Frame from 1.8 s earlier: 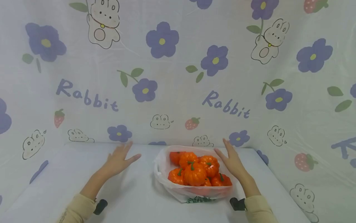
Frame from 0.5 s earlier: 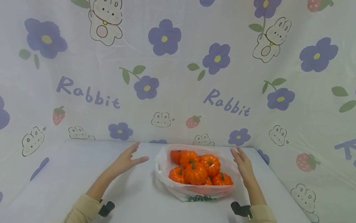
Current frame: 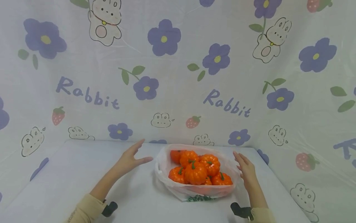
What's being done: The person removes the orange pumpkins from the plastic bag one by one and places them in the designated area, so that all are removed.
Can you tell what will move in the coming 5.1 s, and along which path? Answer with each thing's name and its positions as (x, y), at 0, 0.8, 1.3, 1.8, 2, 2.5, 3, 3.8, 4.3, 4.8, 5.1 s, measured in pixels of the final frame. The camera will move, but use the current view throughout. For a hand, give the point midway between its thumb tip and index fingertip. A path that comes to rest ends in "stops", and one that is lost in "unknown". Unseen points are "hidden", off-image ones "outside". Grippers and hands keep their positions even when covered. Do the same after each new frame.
left hand: (154, 145) (162, 148) (169, 150) (178, 153) (181, 155) (187, 159) (189, 162) (191, 165) (192, 165) stops
right hand: (235, 149) (236, 155) (235, 157) (235, 158) (235, 158) (237, 161) (236, 162) stops

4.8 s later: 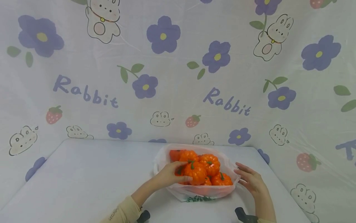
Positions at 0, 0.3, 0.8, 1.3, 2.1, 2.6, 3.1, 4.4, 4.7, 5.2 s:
small orange pumpkin: (195, 173) (195, 174) (195, 173) (195, 174) (190, 168) (183, 164) (175, 160) (137, 148) (129, 147) (117, 147)
left hand: (192, 165) (192, 166) (193, 166) (194, 166) (188, 162) (183, 158) (175, 155) (141, 146) (134, 145) (124, 144)

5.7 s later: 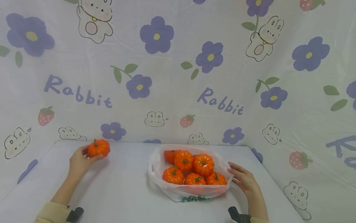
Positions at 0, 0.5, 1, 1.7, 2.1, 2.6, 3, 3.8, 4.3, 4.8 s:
small orange pumpkin: (98, 149) (90, 152) (85, 153) (78, 156) (76, 157) stops
left hand: (107, 148) (98, 149) (93, 151) (86, 154) (84, 155) (83, 156) (83, 155) (85, 149) (92, 146) (106, 142)

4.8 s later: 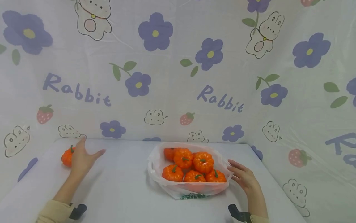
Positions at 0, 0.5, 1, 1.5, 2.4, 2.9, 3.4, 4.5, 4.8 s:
left hand: (106, 141) (119, 139) (130, 139) (143, 145) (161, 154) (169, 156) (177, 156) (190, 153) (193, 152)

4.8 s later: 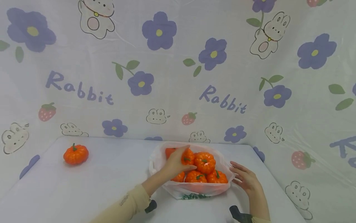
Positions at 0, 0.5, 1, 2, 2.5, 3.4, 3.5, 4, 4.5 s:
small orange pumpkin: (205, 163) (205, 163) (205, 163) (205, 163) (198, 159) (163, 146) (157, 145) (133, 145) (117, 148)
left hand: (195, 151) (201, 154) (205, 155) (205, 155) (198, 150) (166, 141) (162, 141) (139, 140) (125, 144)

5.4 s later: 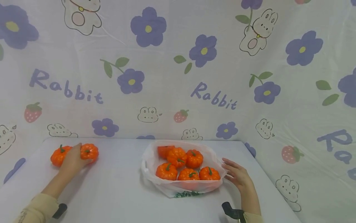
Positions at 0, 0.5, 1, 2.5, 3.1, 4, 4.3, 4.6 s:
left hand: (97, 148) (96, 148) (95, 150) (133, 142) (148, 147) (164, 154) (168, 156) (171, 159)

